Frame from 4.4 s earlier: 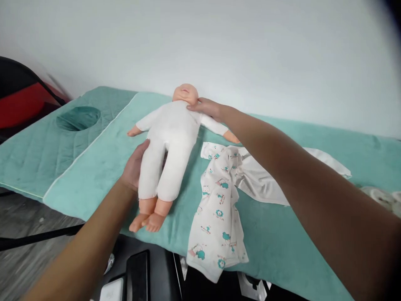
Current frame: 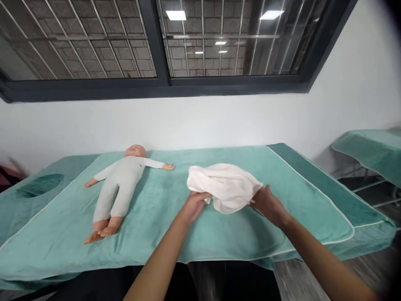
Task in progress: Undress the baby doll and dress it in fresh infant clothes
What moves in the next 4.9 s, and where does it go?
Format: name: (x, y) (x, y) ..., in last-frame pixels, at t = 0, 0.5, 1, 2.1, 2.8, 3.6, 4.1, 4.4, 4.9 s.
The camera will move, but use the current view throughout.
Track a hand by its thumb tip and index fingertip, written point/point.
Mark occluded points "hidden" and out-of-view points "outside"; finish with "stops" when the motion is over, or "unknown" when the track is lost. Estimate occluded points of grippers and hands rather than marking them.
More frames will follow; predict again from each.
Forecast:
cream patterned baby shirt: (226, 186) (198, 205) (173, 221) (171, 271) (182, 203) (195, 184) (194, 182) (196, 181) (198, 179)
left hand: (214, 193)/(214, 181) (190, 195)/(197, 192) (148, 185)/(161, 185) (149, 190)/(160, 182) (133, 198)/(137, 188) (176, 168)/(174, 164) (210, 196)/(211, 188) (221, 199)/(223, 191) (215, 191)/(218, 189)
right hand: (266, 185)/(246, 183) (235, 191)/(237, 175) (197, 197)/(205, 189) (214, 232)/(208, 224) (235, 192)/(233, 185) (214, 164)/(217, 167) (226, 172)/(233, 174) (230, 165)/(233, 167) (228, 164)/(229, 161)

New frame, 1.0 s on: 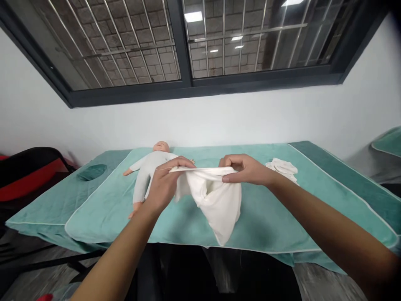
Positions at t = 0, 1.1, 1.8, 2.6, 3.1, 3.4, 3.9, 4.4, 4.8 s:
cream patterned baby shirt: (212, 194) (213, 226) (213, 185) (214, 179) (213, 177) (216, 175) (218, 173) (220, 177) (220, 177)
left hand: (185, 169)/(195, 170) (185, 175)/(192, 169) (171, 181)/(174, 173) (196, 163)/(194, 159) (229, 189)/(230, 182) (240, 193)/(241, 186) (235, 185)/(237, 183) (195, 197)/(201, 190) (195, 196)/(199, 196)
right hand: (225, 182)/(232, 176) (244, 208)/(237, 203) (257, 183)/(255, 177) (232, 160)/(235, 163) (244, 168)/(251, 170) (249, 161)/(251, 163) (246, 160)/(248, 158) (255, 160)/(255, 159) (245, 162)/(243, 161)

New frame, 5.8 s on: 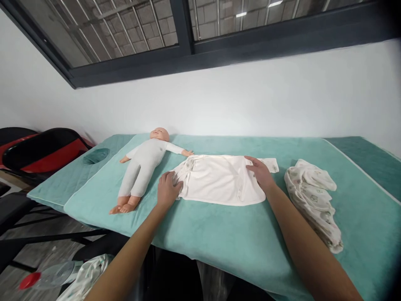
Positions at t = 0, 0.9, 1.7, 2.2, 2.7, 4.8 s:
left hand: (180, 183)/(176, 175) (166, 180)/(168, 175) (190, 177)/(192, 170) (192, 153)/(192, 151) (184, 199)/(190, 193) (134, 164)/(145, 169)
right hand: (247, 167)/(244, 158) (216, 195)/(213, 186) (209, 204)/(212, 202) (208, 204)/(211, 204) (216, 203)/(217, 193) unknown

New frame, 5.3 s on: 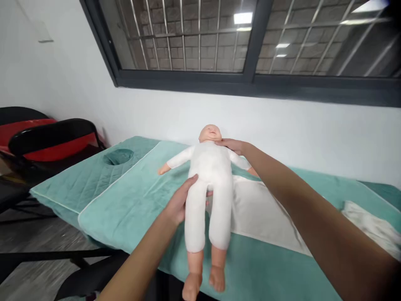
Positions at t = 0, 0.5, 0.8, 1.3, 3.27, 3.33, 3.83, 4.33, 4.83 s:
baby doll: (211, 170) (271, 209) (271, 211) (271, 203) (265, 203) (262, 202) (257, 204) (256, 203) (258, 200)
cream patterned baby shirt: (260, 211) (260, 211) (260, 211) (235, 216) hidden (276, 217) (276, 219) (265, 213) (272, 213)
left hand: (198, 178)/(205, 180) (272, 222)/(267, 216) (243, 192)/(241, 194) (228, 187)/(230, 185) unknown
right hand: (214, 144)/(210, 145) (280, 183)/(275, 174) (269, 187)/(268, 172) (227, 200)/(227, 192) (282, 197)/(278, 198) (279, 196)/(274, 195) (273, 199)/(270, 200) (276, 200)/(265, 198) (274, 202)/(266, 191)

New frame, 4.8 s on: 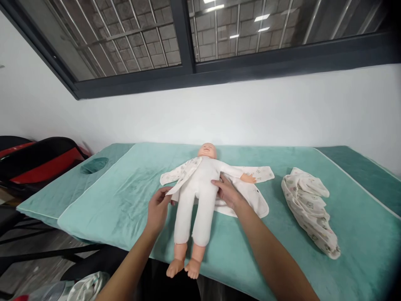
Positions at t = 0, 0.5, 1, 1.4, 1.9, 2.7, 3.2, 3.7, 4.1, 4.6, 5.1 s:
baby doll: (202, 181) (202, 183) (202, 179) (197, 176) (196, 175) (200, 185) (200, 185) (200, 185) (200, 185) (200, 185) (210, 180)
cream patterned baby shirt: (222, 191) (225, 194) (234, 197) (231, 194) (237, 185) (214, 180) (210, 182) (208, 184) (206, 183) (206, 185) (213, 175)
left hand: (172, 194)/(174, 190) (180, 188)/(183, 186) (236, 179)/(243, 173) (226, 167)/(230, 167) (228, 170)/(230, 168) (202, 168)/(201, 166) (183, 176)/(181, 173) (176, 181)/(176, 183) (176, 201)/(176, 204) (184, 184)/(187, 179) (194, 178)/(196, 175)
right hand: (212, 181)/(212, 173) (217, 182)/(215, 183) (253, 175)/(252, 178) (242, 177)/(245, 178) (257, 158)/(254, 165) (214, 188)/(212, 192) (224, 176)/(228, 187) (216, 188)/(220, 195) (210, 211)/(211, 214) (223, 189)/(223, 187) (227, 183)/(228, 176)

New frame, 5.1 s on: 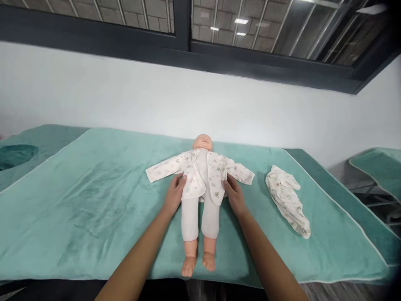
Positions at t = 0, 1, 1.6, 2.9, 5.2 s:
baby doll: (202, 179) (206, 217) stops
cream patterned baby shirt: (211, 174) (178, 238) stops
cream patterned baby pants: (286, 197) (244, 189) (210, 194) (227, 234) (221, 228)
left hand: (187, 177)/(186, 174) (248, 253)/(235, 191) unknown
right hand: (225, 182)/(223, 174) (301, 178)/(274, 174) (326, 205)/(288, 184) unknown

